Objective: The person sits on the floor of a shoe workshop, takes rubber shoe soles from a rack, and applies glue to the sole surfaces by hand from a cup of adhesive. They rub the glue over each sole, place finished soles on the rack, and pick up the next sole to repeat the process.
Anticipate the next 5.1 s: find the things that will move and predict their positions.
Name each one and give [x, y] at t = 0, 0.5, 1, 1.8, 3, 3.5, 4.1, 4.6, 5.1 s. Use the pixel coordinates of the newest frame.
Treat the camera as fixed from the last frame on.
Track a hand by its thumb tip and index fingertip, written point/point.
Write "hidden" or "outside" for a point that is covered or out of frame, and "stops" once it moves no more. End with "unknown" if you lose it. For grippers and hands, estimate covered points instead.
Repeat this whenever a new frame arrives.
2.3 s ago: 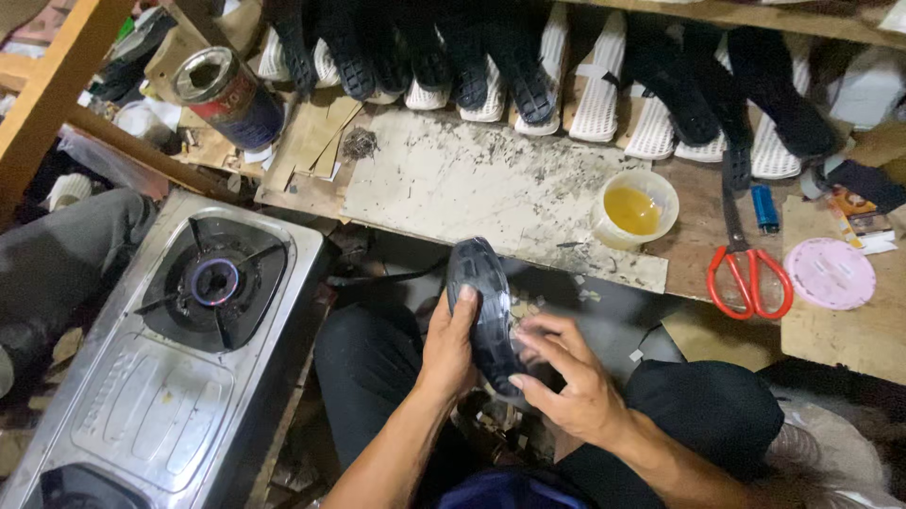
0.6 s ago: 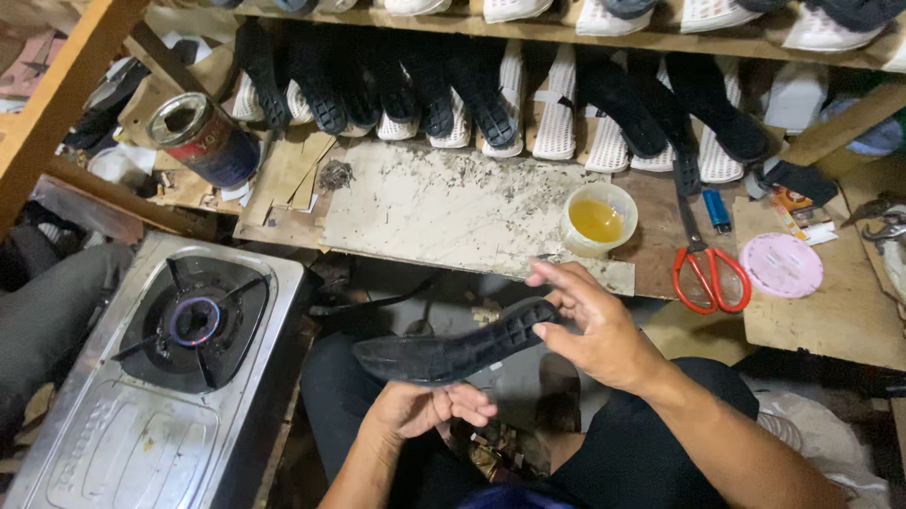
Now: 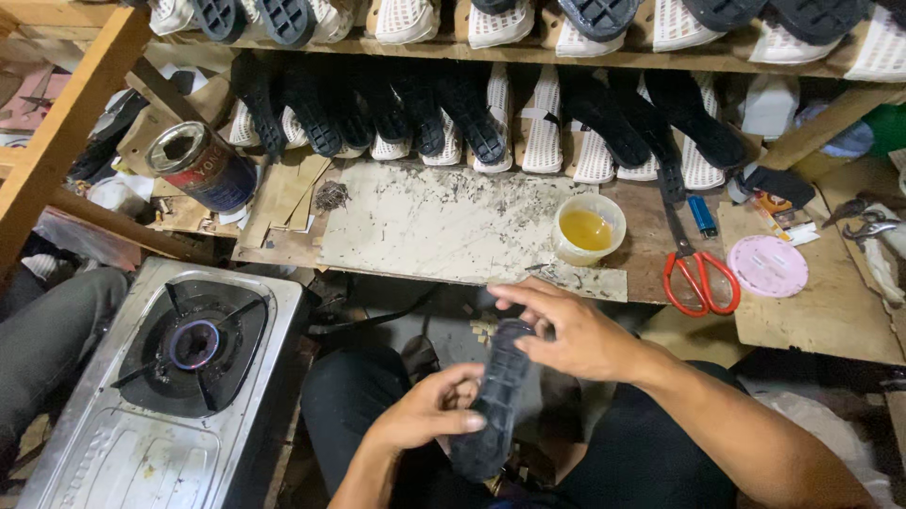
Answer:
black rubber shoe sole: [495, 399] [472, 372] [481, 366] [451, 355] [444, 315] [478, 361] [461, 417] [457, 107] [491, 97]
left hand: [479, 424]/[495, 379] [465, 389]/[467, 354] [470, 366]/[480, 325] [435, 347]/[446, 321] [454, 337]/[442, 290] [452, 408]/[475, 375] [400, 456]/[420, 449] [320, 343]/[320, 311] [325, 356]/[327, 326]
right hand: [527, 349]/[495, 290] [566, 264]/[581, 240] [510, 335]/[481, 313] [534, 324]/[511, 329] [512, 353]/[479, 343] [519, 349]/[477, 315] [485, 385]/[421, 344] [463, 152]/[486, 98] [462, 129]/[476, 65]

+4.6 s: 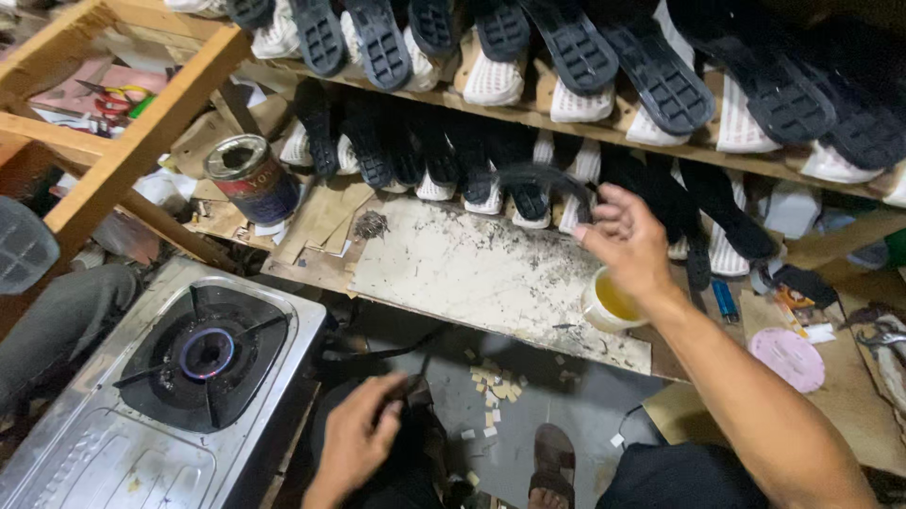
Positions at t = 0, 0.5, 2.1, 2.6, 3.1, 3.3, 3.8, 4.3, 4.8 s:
black rubber shoe sole: [535, 178] [566, 174] [582, 196] stops
black rubber shoe sole: [640, 184] [640, 184] [640, 184] [640, 184] [639, 191] [642, 188] [502, 328] [455, 409] [480, 446]
right hand: [570, 236]/[597, 187] [563, 210]/[589, 155] [583, 505]/[582, 464] [653, 452]/[656, 423] [696, 260]/[693, 217] [704, 230]/[715, 188] [608, 418]/[601, 396] [638, 360]/[649, 316] [632, 423]/[617, 410]

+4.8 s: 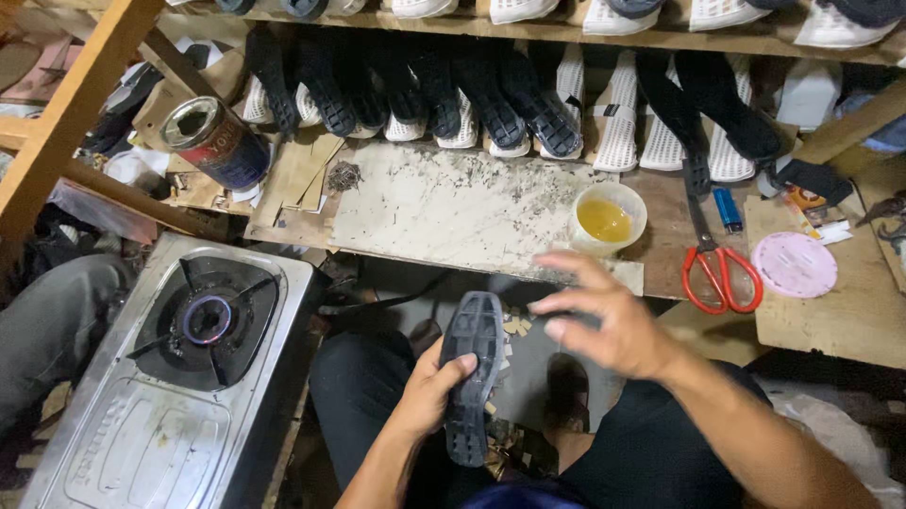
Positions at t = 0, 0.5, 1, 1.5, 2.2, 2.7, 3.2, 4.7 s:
black rubber shoe sole: [470, 376] [483, 365] [469, 338] [469, 355] [473, 335] [453, 309] [501, 389] [499, 377]
left hand: [470, 363]/[482, 343] [481, 353]/[490, 332] [464, 332]/[475, 317] [470, 379]/[477, 346] [475, 364]/[484, 316] [466, 336]/[459, 300] [447, 385]/[476, 353] [492, 392]/[506, 331]
right hand: [558, 328]/[546, 318] [541, 350]/[513, 341] [509, 386]/[498, 333] [590, 261]/[609, 242] [536, 363]/[504, 367] [529, 375]/[498, 374] [548, 326]/[546, 257] [550, 333]/[514, 311]

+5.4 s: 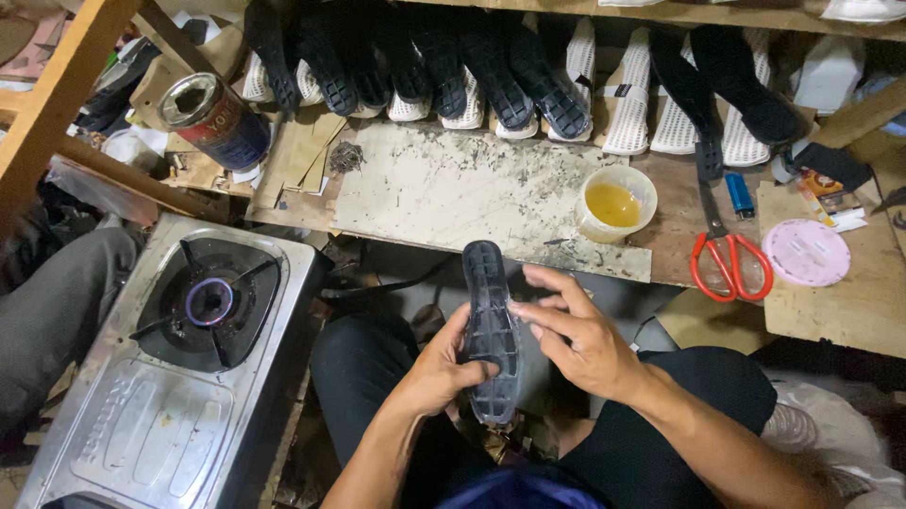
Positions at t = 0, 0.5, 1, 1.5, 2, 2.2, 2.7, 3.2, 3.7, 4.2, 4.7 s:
black rubber shoe sole: [490, 332] [485, 315] [458, 294] [487, 343] [495, 351] [533, 180] [601, 81] [603, 89] stops
black rubber shoe sole: [692, 102] [692, 102] [692, 102] [692, 102] [692, 102] [692, 102] [692, 102] [694, 81] [629, 166] [451, 343] [470, 366]
left hand: [494, 373]/[497, 300] [485, 353]/[480, 285] [471, 323]/[450, 267] [468, 391]/[484, 335] [422, 374]/[425, 324] [377, 326]/[366, 293] [381, 328]/[379, 308] [393, 325]/[393, 308] [440, 340]/[428, 295] [451, 344]/[467, 343] [467, 351]/[479, 321]
right hand: [538, 333]/[515, 311] [537, 344]/[505, 326] [523, 355]/[494, 353] [550, 344]/[513, 313] [558, 358]/[519, 290] [570, 225]/[590, 154] [600, 118]/[630, 40] [679, 130]/[709, 65] [606, 241]/[632, 181] [590, 253]/[604, 210] [572, 310]/[565, 296]

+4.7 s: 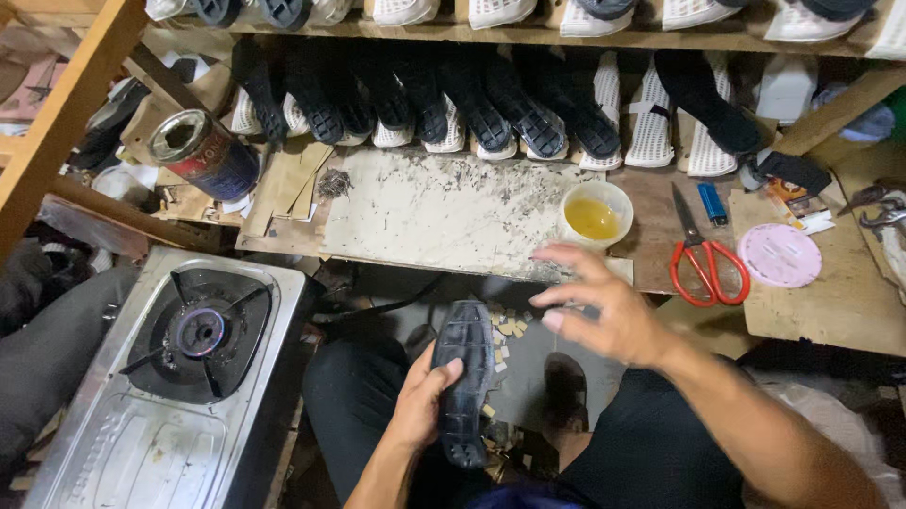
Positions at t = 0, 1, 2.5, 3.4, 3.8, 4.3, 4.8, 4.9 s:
black rubber shoe sole: [463, 382] [497, 382] [446, 342] [481, 345] [479, 350] [448, 321] [443, 319] [439, 368]
left hand: [458, 367]/[469, 337] [492, 379]/[494, 329] [445, 357]/[447, 331] [474, 390]/[481, 335] [468, 382]/[475, 325] [445, 353]/[444, 306] [442, 375]/[436, 324] [427, 377]/[441, 340]
right hand: [557, 321]/[549, 307] [505, 361]/[498, 305] [504, 383]/[494, 328] [529, 340]/[509, 308] [524, 348]/[490, 344] [512, 365]/[480, 372] [517, 352]/[519, 280] [535, 340]/[537, 263]

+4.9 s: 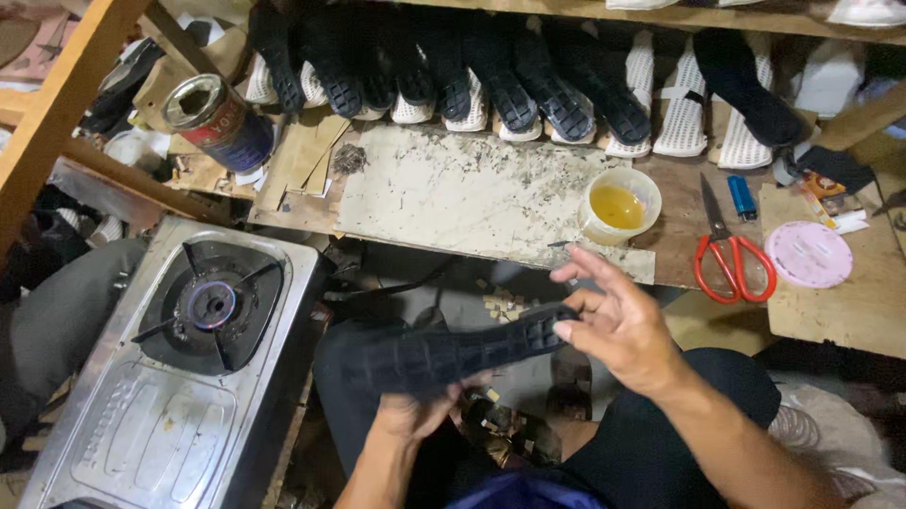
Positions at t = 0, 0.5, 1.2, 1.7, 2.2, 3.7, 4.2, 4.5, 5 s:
black rubber shoe sole: [456, 353] [505, 348] [486, 351] [503, 358] [476, 348] [465, 325] [508, 393] [500, 403] [585, 263]
left hand: [445, 363]/[460, 325] [498, 376]/[506, 336] [483, 360]/[490, 322] [499, 378]/[510, 342] [470, 348]/[479, 315] [472, 336]/[460, 286] [470, 420]/[504, 374] [465, 423]/[498, 385] [397, 334]/[389, 297]
right hand: [561, 330]/[567, 251] [557, 265]/[571, 216] [574, 289]/[576, 274] [549, 313]/[522, 289] [597, 264]/[592, 238] [533, 392]/[499, 382] [558, 367]/[502, 345] [570, 379]/[507, 364] [621, 296]/[638, 237]

